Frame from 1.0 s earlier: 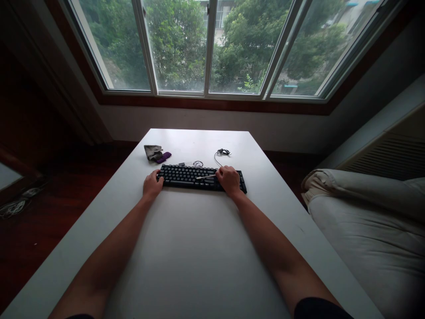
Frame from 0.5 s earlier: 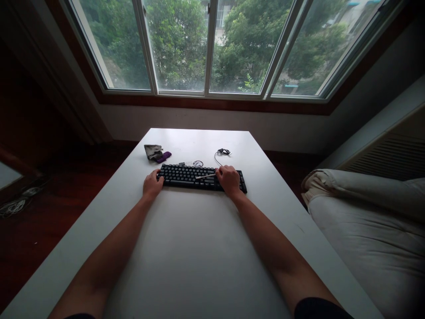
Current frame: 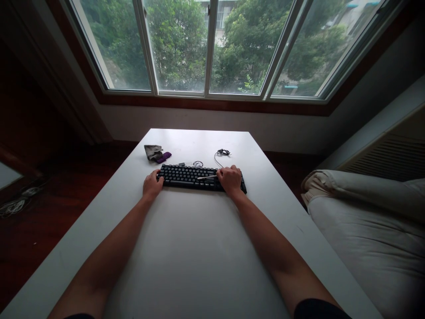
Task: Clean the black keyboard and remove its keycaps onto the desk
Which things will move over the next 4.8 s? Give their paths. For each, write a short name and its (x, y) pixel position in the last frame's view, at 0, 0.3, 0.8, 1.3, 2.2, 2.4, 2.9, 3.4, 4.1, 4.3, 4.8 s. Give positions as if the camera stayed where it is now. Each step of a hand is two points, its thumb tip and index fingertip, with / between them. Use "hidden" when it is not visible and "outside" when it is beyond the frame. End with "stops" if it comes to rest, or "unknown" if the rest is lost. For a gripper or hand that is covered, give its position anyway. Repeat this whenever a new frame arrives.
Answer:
thin long-handled brush: (211, 176) (216, 177) (218, 178) (208, 178) (212, 178) (219, 179) (221, 179) (221, 179) (226, 179) (225, 179) (221, 180)
left hand: (162, 177)/(160, 170) (161, 177)/(160, 170) (161, 177)/(160, 170) (161, 177)/(160, 170) (161, 177)/(160, 170) (161, 176)/(160, 170) (161, 177)/(160, 170) (161, 177)/(160, 171) (209, 197)/(214, 187) stops
right hand: (219, 170)/(221, 175) (224, 170)/(226, 175) (226, 172)/(228, 176) (217, 172)/(219, 175) (220, 172)/(223, 176) (227, 173)/(230, 176) (230, 173)/(232, 178) (230, 174)/(232, 179) (233, 174)/(238, 179) (232, 174)/(238, 180) (227, 174)/(230, 178)

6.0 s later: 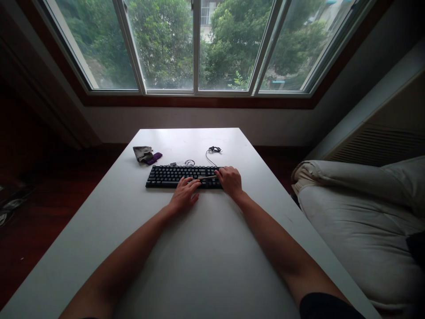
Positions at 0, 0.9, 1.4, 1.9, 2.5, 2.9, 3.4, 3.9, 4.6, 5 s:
thin long-handled brush: (211, 176) (226, 176) (232, 176) (238, 176) (235, 177) (243, 176) (247, 178) (244, 177) (216, 182) (203, 182)
left hand: (197, 194)/(202, 184) (193, 193)/(198, 184) (192, 193)/(197, 184) (192, 193)/(197, 184) (193, 193)/(198, 184) (192, 193)/(198, 184) (193, 193)/(198, 184) (193, 193)/(198, 184) (195, 190)/(197, 183) (189, 185)/(193, 183)
right hand: (218, 172)/(221, 176) (233, 170)/(235, 175) (239, 170)/(241, 175) (244, 170)/(247, 176) (244, 170)/(246, 176) (250, 171)/(251, 177) (252, 173)/(254, 178) (250, 172)/(252, 178) (220, 172)/(224, 178) (209, 179)/(212, 180)

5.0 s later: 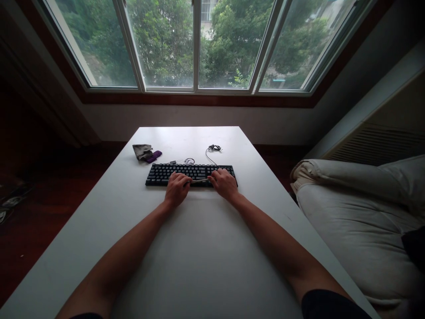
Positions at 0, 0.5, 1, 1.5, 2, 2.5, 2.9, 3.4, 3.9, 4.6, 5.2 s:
thin long-handled brush: (203, 180) (208, 178) (194, 178) (175, 177) (155, 177) (161, 177) (153, 178) (170, 177) (172, 178) (183, 177) (185, 177)
left hand: (189, 183)/(193, 181) (172, 173)/(174, 169) (150, 178)/(151, 171) (148, 179)/(150, 173) (148, 180)/(149, 172) (149, 181)/(149, 173) (148, 181)/(149, 173) (147, 181)/(148, 173) (147, 181)/(148, 173) (160, 187)/(164, 180) (159, 186)/(165, 181)
right hand: (209, 177)/(213, 179) (211, 177)/(215, 179) (205, 176)/(197, 175) (186, 176)/(177, 174) (164, 179)/(157, 177) (171, 179)/(162, 177) (160, 179)/(153, 178) (181, 176)/(170, 176) (182, 177)/(173, 176) (194, 178)/(184, 176) (194, 175)/(187, 175)

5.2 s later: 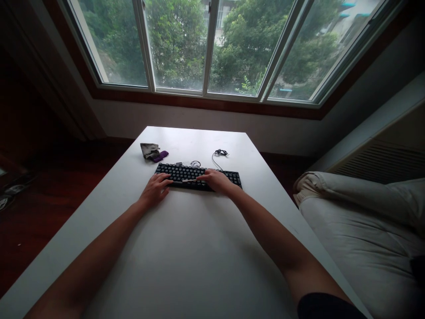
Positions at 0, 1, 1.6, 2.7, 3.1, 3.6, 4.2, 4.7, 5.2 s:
thin long-handled brush: (195, 181) (207, 181) (215, 183) (218, 184) (231, 185) (231, 185) (239, 186) (246, 187) (252, 186)
left hand: (168, 188)/(174, 183) (169, 188)/(175, 182) (179, 192)/(187, 184) (200, 196)/(209, 187) stops
right hand: (204, 179)/(196, 178) (218, 182)/(209, 181) (226, 186)/(218, 183) (230, 186)/(222, 184) (238, 184)/(235, 185) (240, 185)/(235, 186) (247, 186)/(242, 187) (257, 186)/(251, 187) (262, 185)/(258, 186)

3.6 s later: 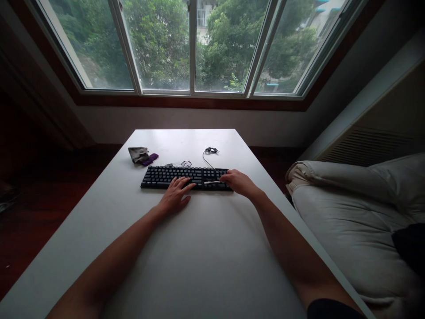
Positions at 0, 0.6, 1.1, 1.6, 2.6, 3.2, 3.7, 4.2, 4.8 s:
thin long-handled brush: (217, 182) (226, 182) (232, 182) (238, 180) (229, 189) (207, 189) (181, 187) (161, 187) (171, 183)
left hand: (189, 196)/(196, 185) (188, 196)/(196, 185) (188, 196)/(195, 185) (187, 196)/(194, 185) (147, 175)/(147, 170) (147, 175)/(148, 170) (145, 173)/(147, 170) (134, 168)/(144, 170) (144, 173)/(146, 171)
right hand: (226, 181)/(222, 182) (233, 181)/(229, 182) (242, 180)/(237, 182) (247, 178)/(244, 180) (237, 188)/(234, 189) (216, 189)/(217, 191) (188, 187)/(191, 189) (168, 187)/(170, 188) (180, 183)/(182, 184)

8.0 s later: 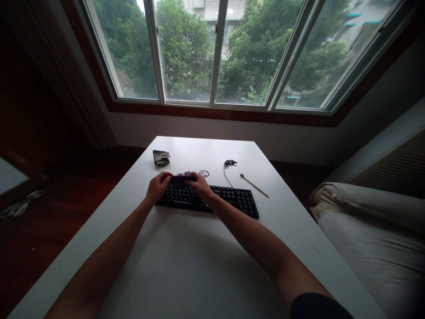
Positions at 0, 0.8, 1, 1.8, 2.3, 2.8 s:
purple cloth: (181, 181) (158, 201) (155, 217) (165, 182) (168, 173) (161, 215)
left hand: (170, 177)/(173, 176) (156, 185)/(162, 182) stops
right hand: (186, 181)/(186, 179) (159, 200)/(157, 199) (156, 213)/(152, 212) (169, 182)/(166, 180) (171, 174)/(169, 172) (160, 210)/(156, 209)

